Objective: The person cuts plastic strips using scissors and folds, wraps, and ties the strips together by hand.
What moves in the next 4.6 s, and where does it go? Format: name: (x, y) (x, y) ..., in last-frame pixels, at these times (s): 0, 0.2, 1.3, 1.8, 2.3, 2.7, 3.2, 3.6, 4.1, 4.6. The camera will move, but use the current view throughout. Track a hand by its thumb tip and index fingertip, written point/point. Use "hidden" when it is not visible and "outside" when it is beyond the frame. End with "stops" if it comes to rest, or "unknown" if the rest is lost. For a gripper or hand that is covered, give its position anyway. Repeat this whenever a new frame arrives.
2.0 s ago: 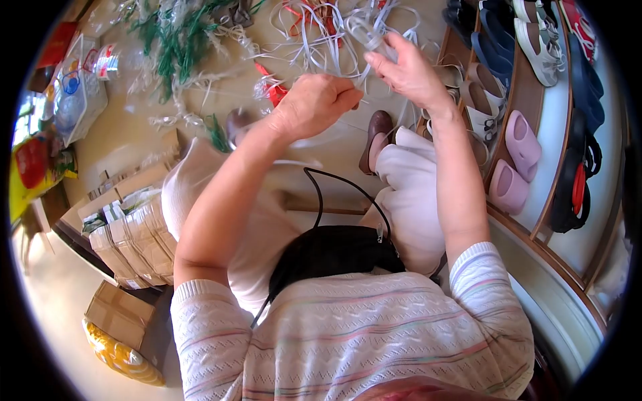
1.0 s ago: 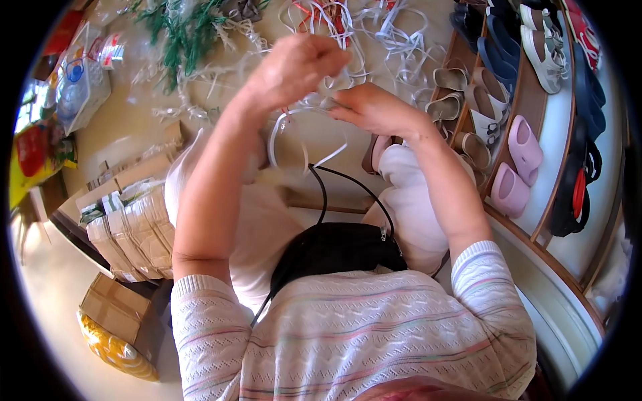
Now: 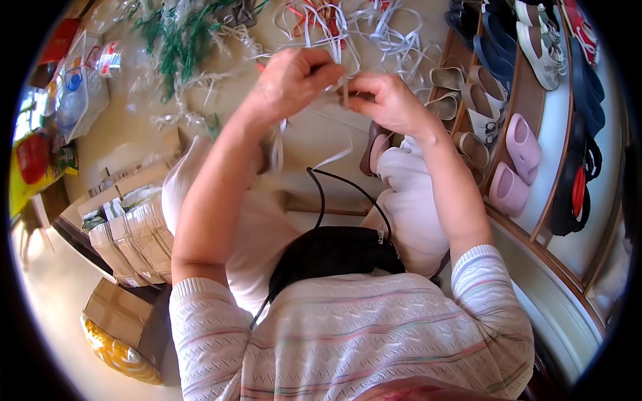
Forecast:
folded white plastic strip bundle: (336, 97) (349, 65) (399, 31) (415, 21) (381, 26) (371, 27) (480, 28) (400, 23) (353, 40) (335, 101)
left hand: (339, 71)/(326, 77) (342, 69)/(340, 87) (339, 79)/(345, 75) (327, 50)/(330, 41) (352, 63)/(350, 61) (301, 29)/(322, 30) (132, 38)/(134, 38) (258, 25)/(262, 6) (335, 80)/(337, 85) (311, 75)/(312, 71)
right hand: (347, 103)/(344, 97) (368, 79)/(363, 76) (415, 38)/(396, 34) (427, 31)/(414, 29) (393, 29)/(380, 34) (379, 30)/(370, 37) (479, 33)/(467, 30) (405, 30)/(399, 37) (365, 49)/(363, 46) (344, 108)/(338, 99)

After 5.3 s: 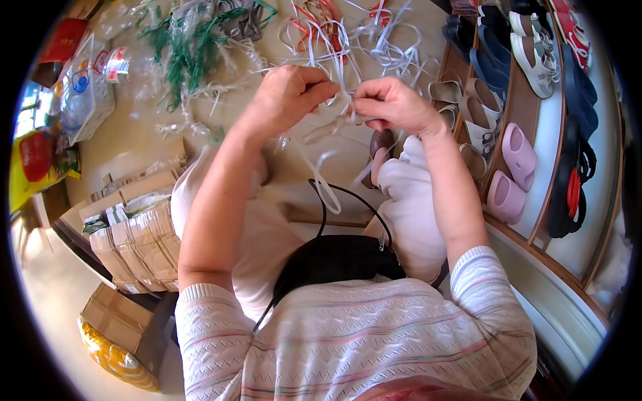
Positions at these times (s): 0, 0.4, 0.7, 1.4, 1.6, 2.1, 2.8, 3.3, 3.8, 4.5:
folded white plastic strip bundle: (341, 120) (354, 75) (356, 67) (351, 75) (349, 83) (338, 79) (335, 126) (343, 78) (335, 114) (341, 106)
left hand: (329, 90)/(325, 90) (353, 120)/(361, 114) (351, 138)/(361, 134) (366, 114)/(362, 112) (368, 130)/(367, 125) (342, 86)/(345, 87) (336, 80)/(327, 89) (378, 118)/(365, 133) (306, 55)/(321, 67) (330, 67)/(350, 69)
right hand: (354, 106)/(355, 115) (382, 81)/(370, 68) (367, 76)/(365, 67) (361, 83)/(361, 79) (362, 84)/(369, 79) (373, 75)/(367, 84) (349, 96)/(354, 111) (357, 69)/(358, 74) (346, 90)/(343, 105) (361, 81)/(352, 91)

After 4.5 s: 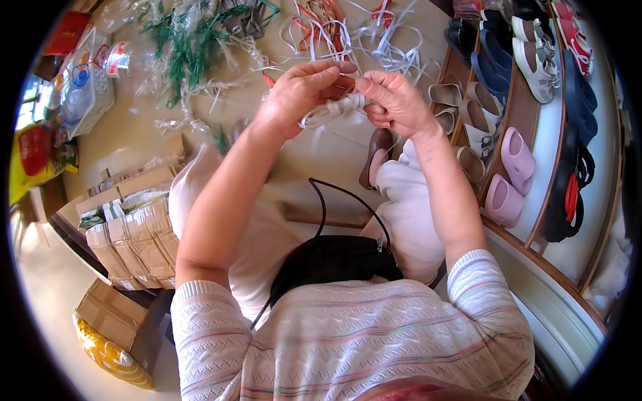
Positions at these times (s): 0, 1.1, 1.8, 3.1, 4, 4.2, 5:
folded white plastic strip bundle: (343, 106) (340, 121) (375, 45) (342, 69) (346, 123) (345, 92) (359, 57)
left hand: (333, 67)/(353, 69) (318, 75)/(307, 79) (341, 129)/(349, 126) (350, 100)/(353, 107) (345, 92)/(342, 89) (343, 95)/(349, 82) (345, 103)/(350, 110)
right hand: (364, 81)/(355, 92) (350, 94)/(356, 107) (394, 52)/(392, 52) (361, 66)/(361, 75) (365, 101)/(366, 110) (371, 78)/(369, 91) (381, 60)/(376, 69)

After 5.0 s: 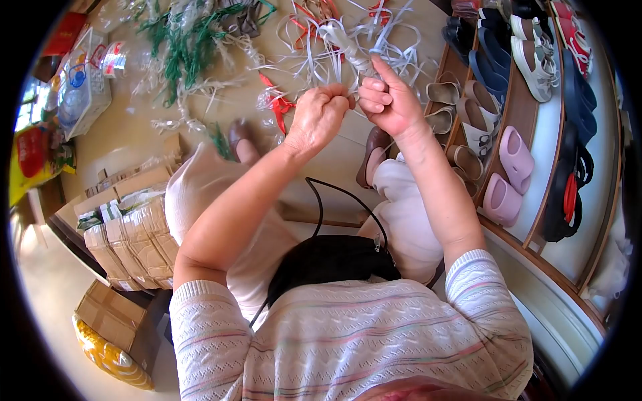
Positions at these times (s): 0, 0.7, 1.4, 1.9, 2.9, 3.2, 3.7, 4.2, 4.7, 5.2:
folded white plastic strip bundle: (355, 56) (341, 63) (323, 121) (318, 115) (326, 126) (333, 97) (330, 77) (323, 156) (349, 60) (340, 75)
left hand: (341, 102)/(346, 109) (352, 92)/(350, 103) (299, 63)/(317, 63) (299, 54)/(327, 62) (322, 95)/(313, 97) (343, 89)/(339, 104) (338, 108)/(331, 109) (332, 116)/(328, 121) (349, 79)/(351, 88) (345, 85)/(353, 85)
right hand: (378, 59)/(372, 68) (354, 65)/(363, 68) (327, 108)/(330, 114) (331, 101)/(334, 103) (334, 91)/(336, 110) (372, 85)/(350, 89) (345, 77)/(347, 80) (336, 145)/(331, 140) (379, 62)/(358, 63) (350, 70)/(344, 76)

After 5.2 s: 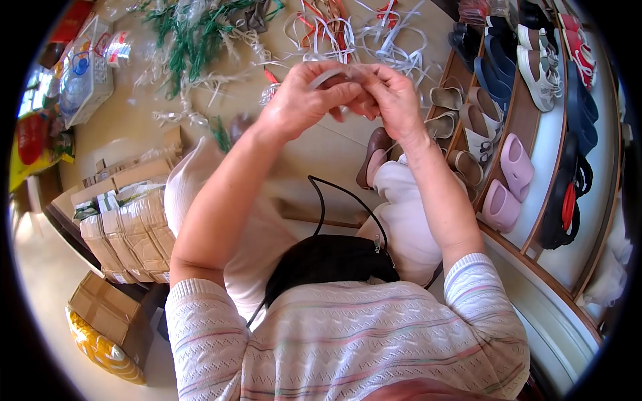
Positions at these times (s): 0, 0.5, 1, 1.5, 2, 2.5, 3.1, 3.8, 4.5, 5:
folded white plastic strip bundle: (351, 74) (338, 92) (362, 54) (346, 61) (351, 62) (343, 63) (340, 64) (338, 63) (338, 68) (343, 72)
left hand: (356, 84)/(363, 85) (325, 63)/(329, 70) (348, 68)/(348, 77) (350, 79)/(351, 77) (347, 77)/(353, 86) (337, 74)/(349, 82) (332, 68)/(344, 79) (326, 67)/(334, 75) (340, 66)/(313, 59) (341, 65)/(313, 36)
right hand: (361, 70)/(354, 75) (378, 82)/(355, 89) (390, 61)/(370, 56) (368, 65)/(354, 64) (372, 65)/(359, 60) (359, 69)/(356, 61) (356, 73)/(356, 63) (346, 79)/(353, 62) (359, 73)/(348, 68) (368, 73)/(354, 71)

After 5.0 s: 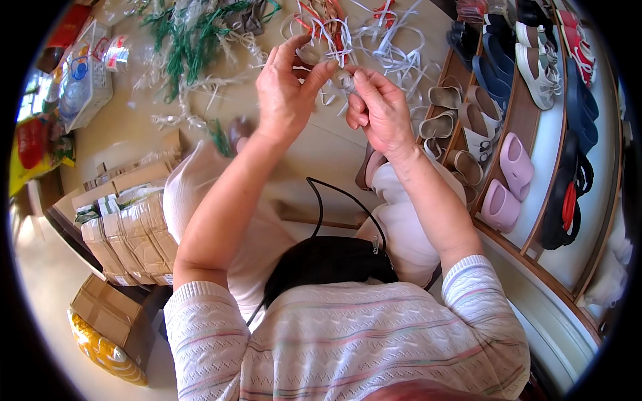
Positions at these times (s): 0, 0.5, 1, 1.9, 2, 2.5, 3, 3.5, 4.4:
folded white plastic strip bundle: (336, 74) (315, 60) (293, 82) hidden hidden hidden hidden (211, 88) hidden
loose white plastic strip: hidden (318, 48) (318, 48) (318, 48) (318, 48) (339, 15) (174, 105) (132, 145) (320, 88)
left hand: (334, 67)/(306, 39) (330, 68)/(333, 70) (327, 140)/(326, 134) (341, 171)/(340, 163) (337, 162)/(336, 155) (331, 143)/(331, 134) (272, 75)/(274, 72) (211, 64)/(225, 79) (219, 25)/(232, 22)
right hand: (361, 75)/(347, 73) (348, 78)/(336, 72) (322, 74)/(321, 78) (332, 80)/(335, 74) (326, 80)/(330, 73) outside unknown

